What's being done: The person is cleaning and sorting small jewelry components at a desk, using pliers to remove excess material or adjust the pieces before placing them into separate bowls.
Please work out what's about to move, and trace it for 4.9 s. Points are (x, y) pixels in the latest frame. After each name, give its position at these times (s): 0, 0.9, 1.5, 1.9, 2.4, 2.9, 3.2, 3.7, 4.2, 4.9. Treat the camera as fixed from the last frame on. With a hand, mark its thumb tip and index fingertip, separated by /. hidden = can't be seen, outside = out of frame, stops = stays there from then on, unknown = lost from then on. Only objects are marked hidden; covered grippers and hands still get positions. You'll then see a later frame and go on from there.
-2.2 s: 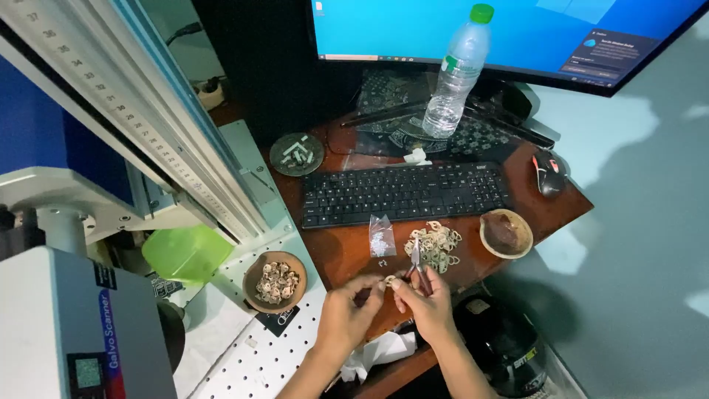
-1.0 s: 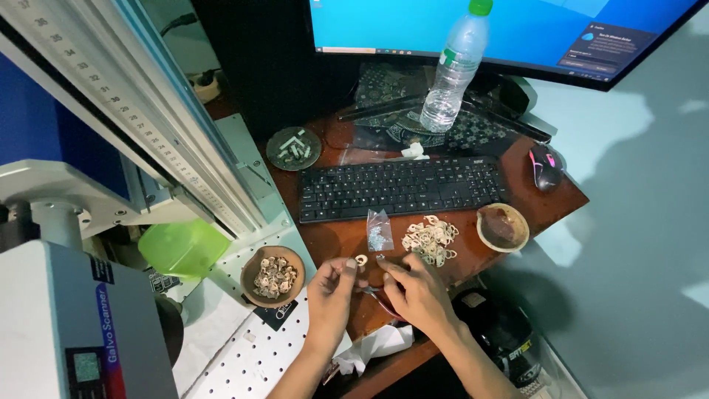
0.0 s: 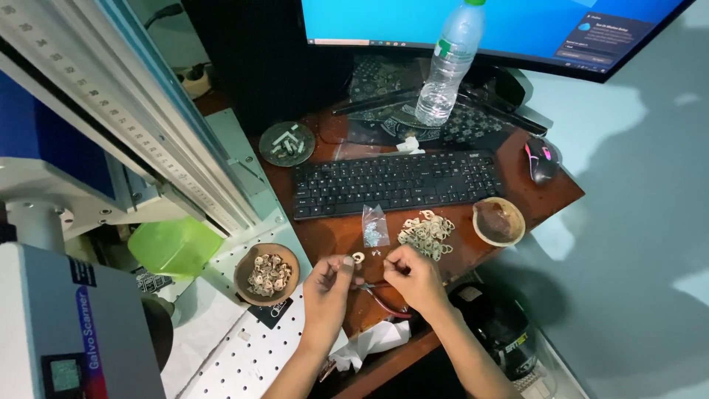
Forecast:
small beige ring-shaped pendant: (358, 257) (361, 259) (357, 258) (364, 264) (373, 266) (419, 281) (421, 299) (428, 314) (430, 316) (433, 322)
left hand: (348, 260)/(354, 267) (352, 263)/(359, 266) (347, 262)/(354, 265) (358, 267)/(361, 263) (364, 268)/(366, 261) (411, 289)/(412, 276) (412, 309)/(411, 295) (427, 327)/(428, 307) (424, 335)/(427, 317) (427, 341)/(428, 328)
right hand: (387, 271)/(390, 266) (387, 260)/(388, 258) (386, 263)/(388, 261) (384, 266)/(391, 259) (378, 283)/(396, 260) (423, 300)/(450, 275) (425, 318)/(457, 284) (444, 341)/(474, 292) (438, 329)/(473, 288) (437, 334)/(475, 289)

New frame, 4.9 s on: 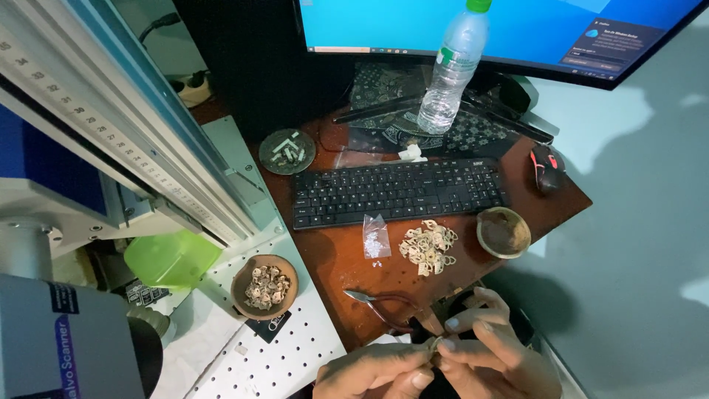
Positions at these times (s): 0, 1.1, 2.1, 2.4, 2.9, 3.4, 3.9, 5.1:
red-handled pliers: (377, 303) (377, 303) (377, 303) (377, 303) (377, 303) (377, 303) (370, 307) (466, 391)
small beige ring-shaped pendant: (433, 346) (423, 330) (414, 319) (416, 319) (412, 342) (384, 353) (374, 381) outside
left hand: (426, 369)/(427, 354) (412, 333)/(411, 320) (408, 329)/(412, 314) (416, 344)/(415, 302) (414, 366)/(416, 339) (390, 370)/(370, 342) (389, 387)/(355, 374) outside
right hand: (438, 356)/(477, 310) (440, 332)/(455, 291) (422, 318)/(433, 283) (425, 309)/(418, 277) (429, 329)/(426, 310) (401, 331)/(396, 319) (386, 329)/(393, 316) (478, 390)/(496, 386)

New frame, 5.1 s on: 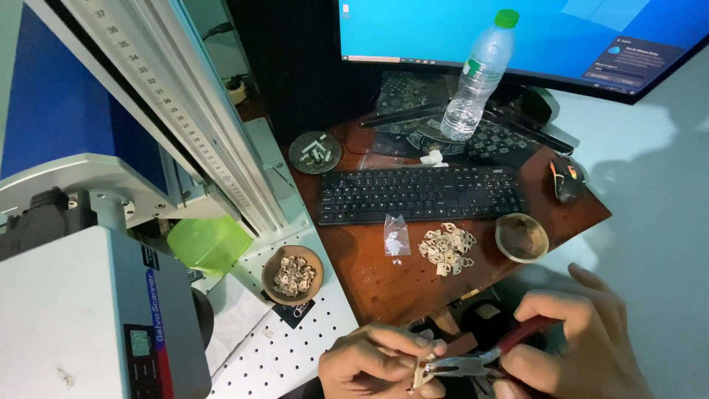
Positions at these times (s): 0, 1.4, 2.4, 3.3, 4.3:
small beige ring-shaped pendant: (422, 372) (413, 369) (419, 364) (428, 371) (419, 330)
left hand: (437, 387)/(403, 370) (390, 377)/(418, 349) (404, 380)/(425, 346) (434, 380)/(436, 357) (431, 348)/(405, 349)
right hand: (496, 371)/(513, 368) (482, 378)/(512, 379) (498, 369)/(520, 380) (501, 379)/(531, 374) (499, 365)/(530, 366)

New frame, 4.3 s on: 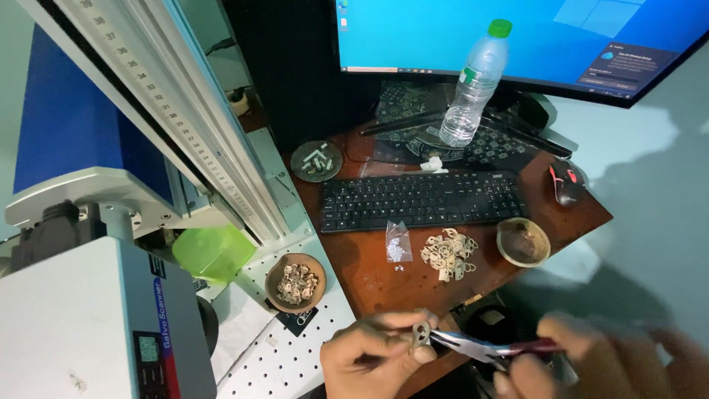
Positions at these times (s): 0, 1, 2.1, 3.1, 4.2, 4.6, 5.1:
red-handled pliers: (493, 351) (487, 358) (487, 369) (488, 372) (489, 384) (490, 371) (481, 378)
small beige ring-shaped pendant: (421, 335) (421, 361) (416, 371) (417, 375) (418, 385) (415, 379) (416, 378)
left hand: (433, 353)/(407, 354) (421, 364)/(419, 346) (420, 381)/(416, 365) (416, 387)/(409, 372) (414, 393)/(411, 374) outside/(393, 389) (410, 398)/(405, 391)
right hand: (501, 370)/(533, 370) (489, 370)/(523, 367) (474, 367)/(508, 377) (479, 382)/(525, 382) (517, 364)/(510, 352) (493, 367)/(511, 368) (493, 364)/(509, 352)

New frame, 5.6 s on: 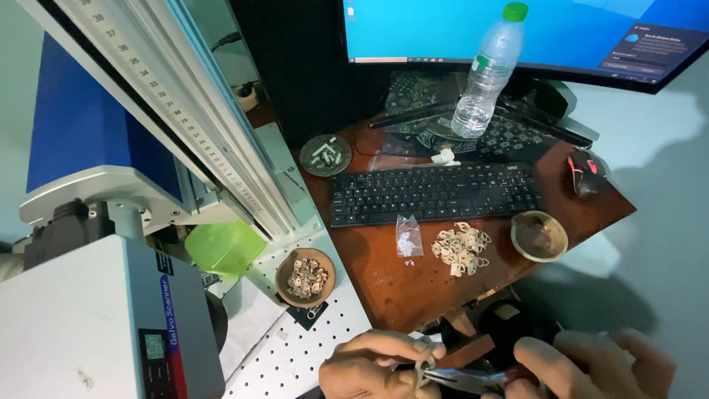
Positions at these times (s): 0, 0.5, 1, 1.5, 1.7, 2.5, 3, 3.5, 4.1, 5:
red-handled pliers: (485, 381) (455, 331) (445, 319) (452, 323) (450, 323) (524, 336) (530, 366) (507, 388) (531, 357) (511, 309)
small beige ring-shaped pendant: (422, 371) (419, 301) (420, 288) (417, 289) (417, 290) (458, 370) (460, 392) outside outside (479, 340)
left hand: (414, 375)/(405, 386) (421, 308)/(415, 294) (410, 299)/(411, 284) (406, 296)/(408, 282) (407, 297)/(406, 284) (449, 364)/(448, 344) (453, 378)/(454, 361) (461, 379)/(468, 368) (457, 392)/(463, 374) (474, 364)/(488, 344)
right hand: (525, 358)/(521, 353) (475, 334)/(449, 355) (452, 327)/(446, 338) (462, 327)/(438, 338) (456, 331)/(437, 338) (462, 377)/(456, 353) (455, 397)/(464, 388) (477, 393)/(469, 392) (531, 346)/outside (486, 345)/(516, 350)

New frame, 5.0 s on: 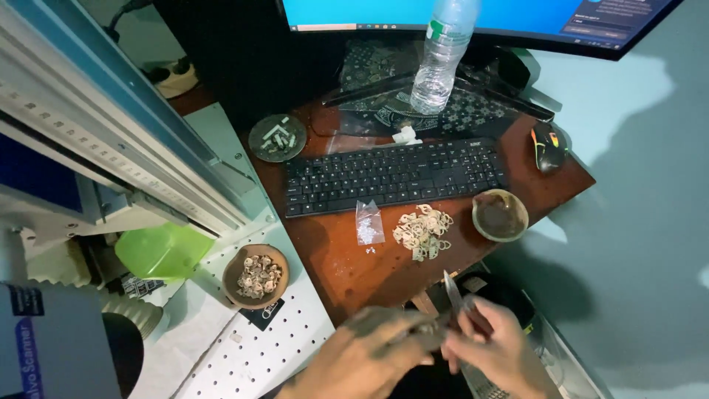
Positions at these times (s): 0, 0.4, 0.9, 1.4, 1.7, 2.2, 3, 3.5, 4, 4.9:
red-handled pliers: (461, 308) (444, 229) (389, 286) (373, 302) (357, 298) (353, 277) stops
small beige ring-shaped pendant: (435, 334) (420, 251) hidden hidden hidden hidden hidden hidden hidden hidden
tan bowl with dark interior: (500, 215) (500, 215) (500, 215) (500, 215) (500, 215) (500, 215) (372, 298) (335, 294) (340, 289) (398, 265)
bunch of beige pendants: (422, 231) (422, 231) (422, 231) (422, 231) (422, 231) (422, 231) (422, 231) (411, 235) (406, 230) (439, 203)
left hand: (426, 365)/(439, 344) (346, 301)/(352, 274) (241, 287)/(251, 268) (250, 285)/(263, 274) (281, 273)/(289, 256) (365, 292)/(367, 282) (330, 281)/(388, 276) (294, 277)/(351, 265) (303, 271)/(353, 258) (366, 249)/(402, 242)
right hand: (445, 334)/(474, 337) (425, 243)/(446, 253) (395, 290)/(397, 299) (402, 296)/(388, 310) (363, 309)/(367, 293) (397, 285)/(393, 275) (399, 340)/(406, 297) (394, 257)/(399, 221) (401, 231)/(407, 230) (443, 182)/(445, 191)

